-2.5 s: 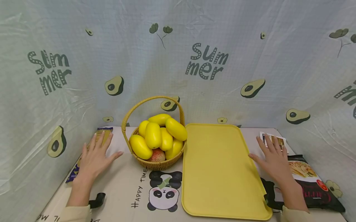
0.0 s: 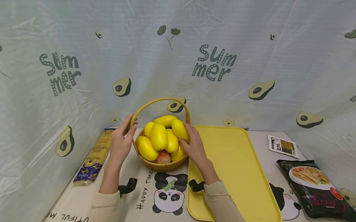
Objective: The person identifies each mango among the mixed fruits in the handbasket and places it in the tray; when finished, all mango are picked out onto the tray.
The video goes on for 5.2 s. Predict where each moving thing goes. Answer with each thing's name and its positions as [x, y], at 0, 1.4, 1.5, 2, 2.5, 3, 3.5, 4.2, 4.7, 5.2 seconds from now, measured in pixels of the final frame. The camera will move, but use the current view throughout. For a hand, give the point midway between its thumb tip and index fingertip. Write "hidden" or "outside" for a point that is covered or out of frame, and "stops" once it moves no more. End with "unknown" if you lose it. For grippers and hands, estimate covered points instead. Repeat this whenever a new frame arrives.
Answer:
yellow mango: [180, 129] [204, 133] [204, 134] [200, 138] [197, 134] stops
right hand: [179, 130] [202, 134] [202, 136] [198, 140] [195, 137] [196, 135] [187, 131] [153, 142] [153, 143] [160, 140]

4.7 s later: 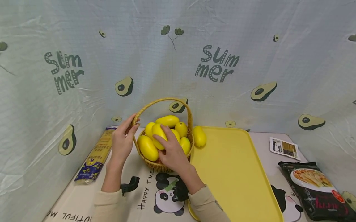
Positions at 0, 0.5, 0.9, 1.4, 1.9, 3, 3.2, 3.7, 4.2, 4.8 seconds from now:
yellow mango: [160, 137] [166, 135] [178, 131] [194, 126] [205, 126] [211, 137] stops
right hand: [155, 142] [162, 140] [174, 136] [193, 129] [205, 128] [211, 139] [211, 139] [205, 133] [180, 137] [164, 142]

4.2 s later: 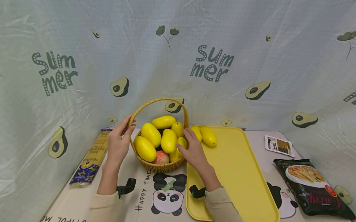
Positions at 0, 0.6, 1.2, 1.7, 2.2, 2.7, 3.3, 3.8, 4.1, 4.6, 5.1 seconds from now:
yellow mango: [169, 141] [167, 141] [168, 140] [176, 133] [196, 127] [221, 128] [222, 136] stops
right hand: [177, 137] [160, 143] [164, 142] [173, 137] [194, 130] [219, 128] [220, 136] [221, 137] [219, 135] [202, 133] [166, 143]

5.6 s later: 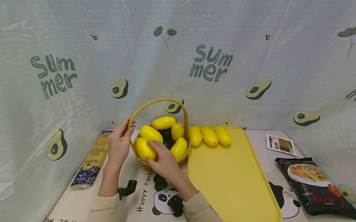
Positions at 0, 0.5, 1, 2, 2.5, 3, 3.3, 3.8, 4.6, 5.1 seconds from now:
yellow mango: [145, 149] [144, 150] [152, 148] [202, 137] [234, 131] [241, 138] stops
right hand: [144, 150] [141, 149] [149, 148] [201, 135] [233, 130] [240, 135] [241, 136] [242, 137] [240, 134] [217, 131]

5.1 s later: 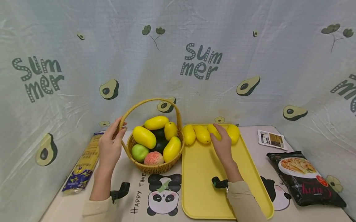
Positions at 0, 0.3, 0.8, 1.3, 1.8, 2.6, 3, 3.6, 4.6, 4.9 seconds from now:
yellow mango: [145, 137] [145, 137] [145, 137] [145, 137] [142, 136] [151, 138] [164, 139] [184, 142] [190, 158] [189, 158]
right hand: [210, 129] [189, 132] [159, 140] [145, 138] [140, 137] [151, 137] [164, 138] [185, 142] [192, 153] [189, 152]

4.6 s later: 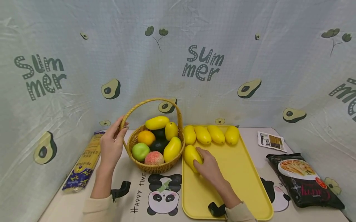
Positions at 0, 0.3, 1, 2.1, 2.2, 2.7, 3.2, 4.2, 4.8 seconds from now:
yellow mango: [172, 149] [172, 149] [172, 149] [171, 150] [171, 149] [170, 151] [170, 149] [201, 143] [210, 152]
right hand: [193, 153] [190, 152] [187, 144] [168, 140] [167, 140] [164, 148] [166, 147] [198, 143] [207, 152]

